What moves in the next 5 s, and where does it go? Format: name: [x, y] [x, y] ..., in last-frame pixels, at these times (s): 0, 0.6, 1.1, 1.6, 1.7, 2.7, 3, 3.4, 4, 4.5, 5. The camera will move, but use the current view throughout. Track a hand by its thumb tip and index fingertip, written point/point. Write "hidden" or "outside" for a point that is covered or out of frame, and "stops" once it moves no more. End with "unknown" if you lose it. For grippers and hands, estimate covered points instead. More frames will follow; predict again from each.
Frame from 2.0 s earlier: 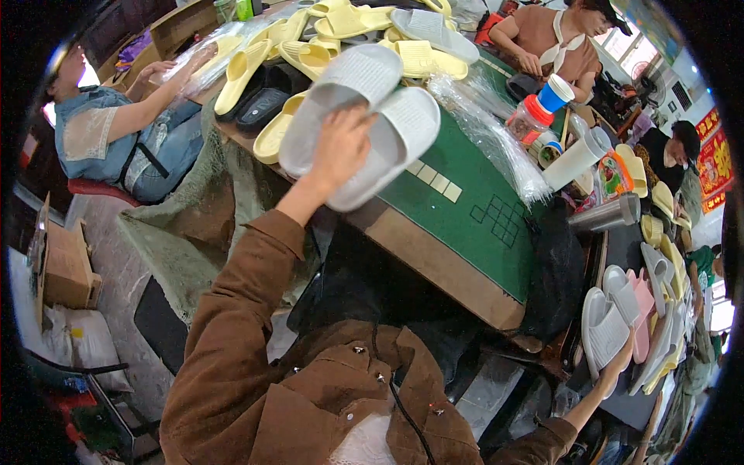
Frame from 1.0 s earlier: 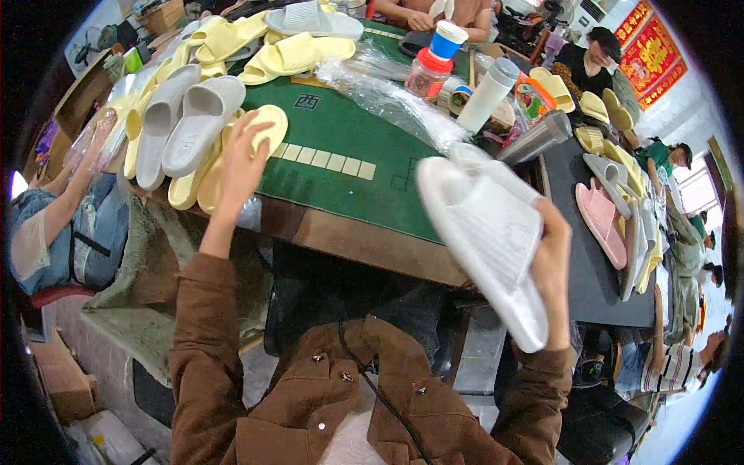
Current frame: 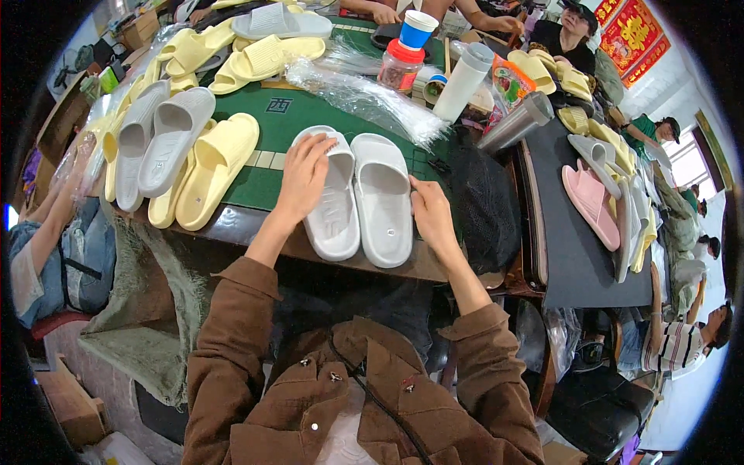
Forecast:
light gray slipper: [328, 195] [325, 195] [331, 201] [352, 207] [350, 207] stops
light gray slipper: [382, 199] [383, 199] [383, 199] [406, 208] [404, 208] stops
thin clear plastic tie: hidden hidden hidden hidden hidden [403, 201] [377, 206] hidden hidden hidden hidden
left hand: [327, 160]/[330, 142] [332, 161]/[334, 144] [342, 176]/[341, 153] [359, 184]/[362, 160] [359, 184]/[362, 160] [358, 252]/[364, 243] [346, 246]/[350, 236] [342, 243]/[347, 233] [384, 226]/[353, 177] [385, 198]/[362, 178] [388, 195]/[365, 186]
right hand: [417, 192]/[410, 179] [616, 71]/[596, 36] [432, 149]/[427, 143] [427, 147]/[422, 142] [428, 148]/[423, 143] [429, 198]/[427, 180] [407, 215]/[400, 206] [402, 206]/[403, 183] [384, 179]/[389, 171] [387, 182]/[386, 184] [413, 194]/[405, 184]

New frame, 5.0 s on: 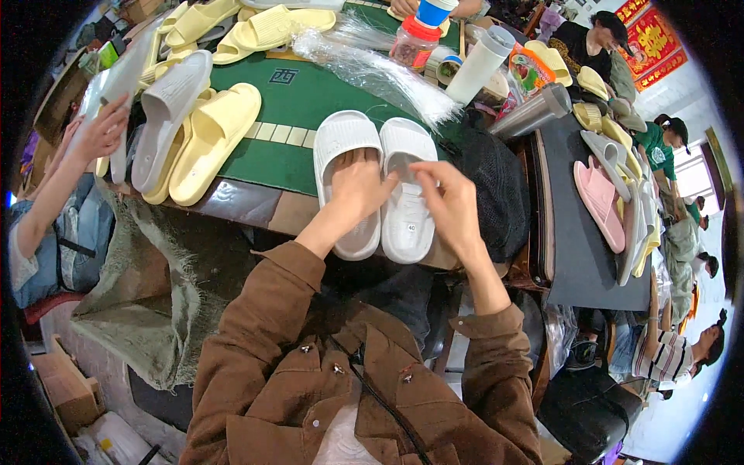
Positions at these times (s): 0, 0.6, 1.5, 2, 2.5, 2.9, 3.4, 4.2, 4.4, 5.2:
light gray slipper: [349, 184] [352, 183] [358, 193] [356, 199] stops
light gray slipper: [408, 189] [411, 190] [411, 208] stops
left hand: [395, 176]/[371, 165] [394, 175]/[370, 157] [401, 195]/[385, 169] [395, 117]/[395, 111] [396, 119]/[394, 121] [398, 120]/[397, 121] [393, 115]/[391, 117] stops
right hand: [423, 177]/[415, 166] [429, 131]/[427, 131] [408, 115]/[407, 111] [401, 120]/[400, 117] [404, 120]/[401, 117] [406, 118]/[402, 114] [409, 117]/[403, 108] [404, 122]/[400, 115] [404, 124]/[395, 114] [401, 125]/[393, 114]

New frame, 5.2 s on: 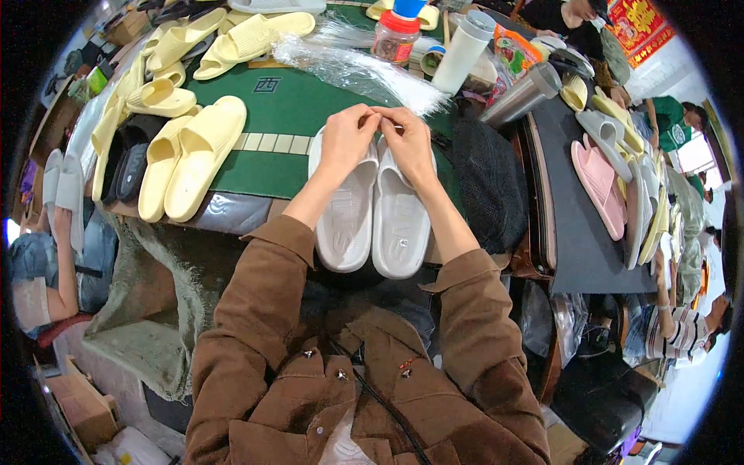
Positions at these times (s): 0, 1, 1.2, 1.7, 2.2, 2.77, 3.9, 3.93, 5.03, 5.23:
light gray slipper: [345, 200] [345, 200] [345, 200] [345, 200] [345, 200] [345, 195] [343, 195] [343, 192] [138, 124] [133, 135]
light gray slipper: [402, 206] [402, 206] [402, 206] [402, 206] [402, 206] [402, 206] [407, 199] [407, 198] [164, 137] [164, 140]
thin clear plastic tie: hidden hidden hidden hidden hidden [473, 142] [544, 185] [540, 178] [558, 174] [555, 183]
left hand: [377, 115]/[373, 118] [351, 134]/[355, 133] [352, 135]/[357, 134] [353, 135]/[356, 135] [361, 130]/[365, 128] [372, 131]/[374, 130] [385, 229]/[380, 189] [388, 225]/[383, 187] [143, 138]/[140, 129] [158, 161]/[159, 149]
right hand: [384, 121]/[375, 110] [383, 127]/[382, 112] [383, 128]/[382, 114] [388, 123]/[389, 108] [395, 119]/[392, 112] [557, 142]/[547, 131] [575, 232]/[571, 228] stops

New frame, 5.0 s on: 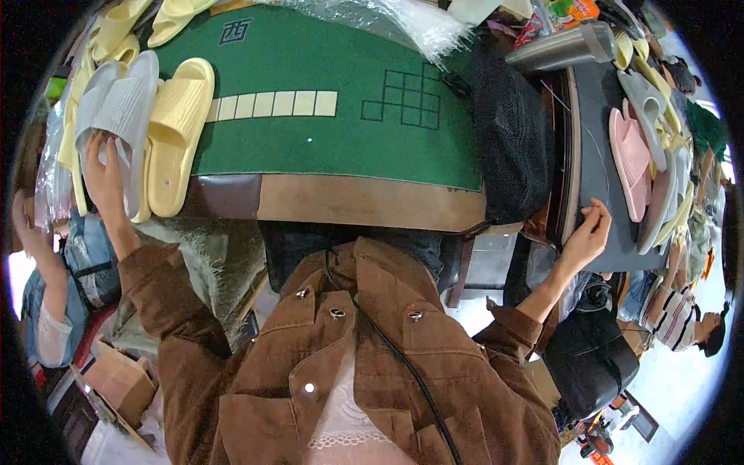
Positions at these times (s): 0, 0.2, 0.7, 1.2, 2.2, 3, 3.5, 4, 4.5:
left hand: [107, 142]/[101, 133] [127, 171]/[124, 157] [190, 202]/[194, 186] [207, 235]/[210, 222] [228, 243]/[236, 224] [286, 241]/[301, 229] [322, 233]/[334, 228] [330, 233]/[342, 225] [362, 233]/[369, 228]
right hand: [597, 208]/[594, 200] [593, 210]/[589, 201] [598, 201]/[595, 191] [596, 196]/[600, 181] [595, 205]/[599, 198] [591, 214]/[588, 204] [244, 459]/[226, 452] outside outside

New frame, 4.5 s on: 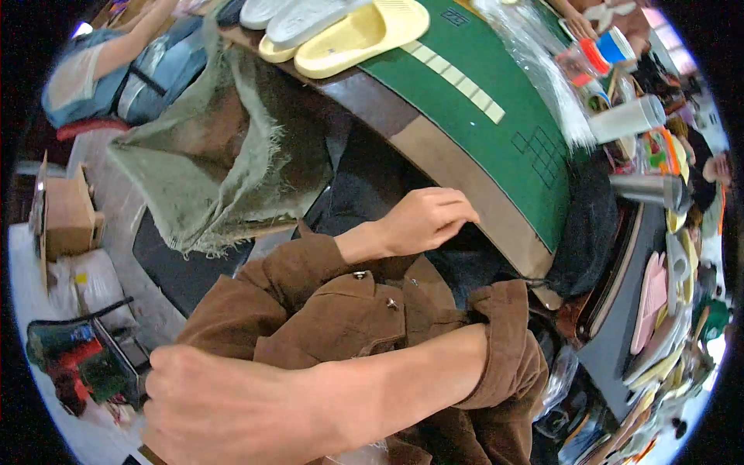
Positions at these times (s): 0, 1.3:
left hand: [459, 221]/[472, 219] [467, 207]/[476, 201]
right hand: outside/[202, 444] outside/[178, 446]

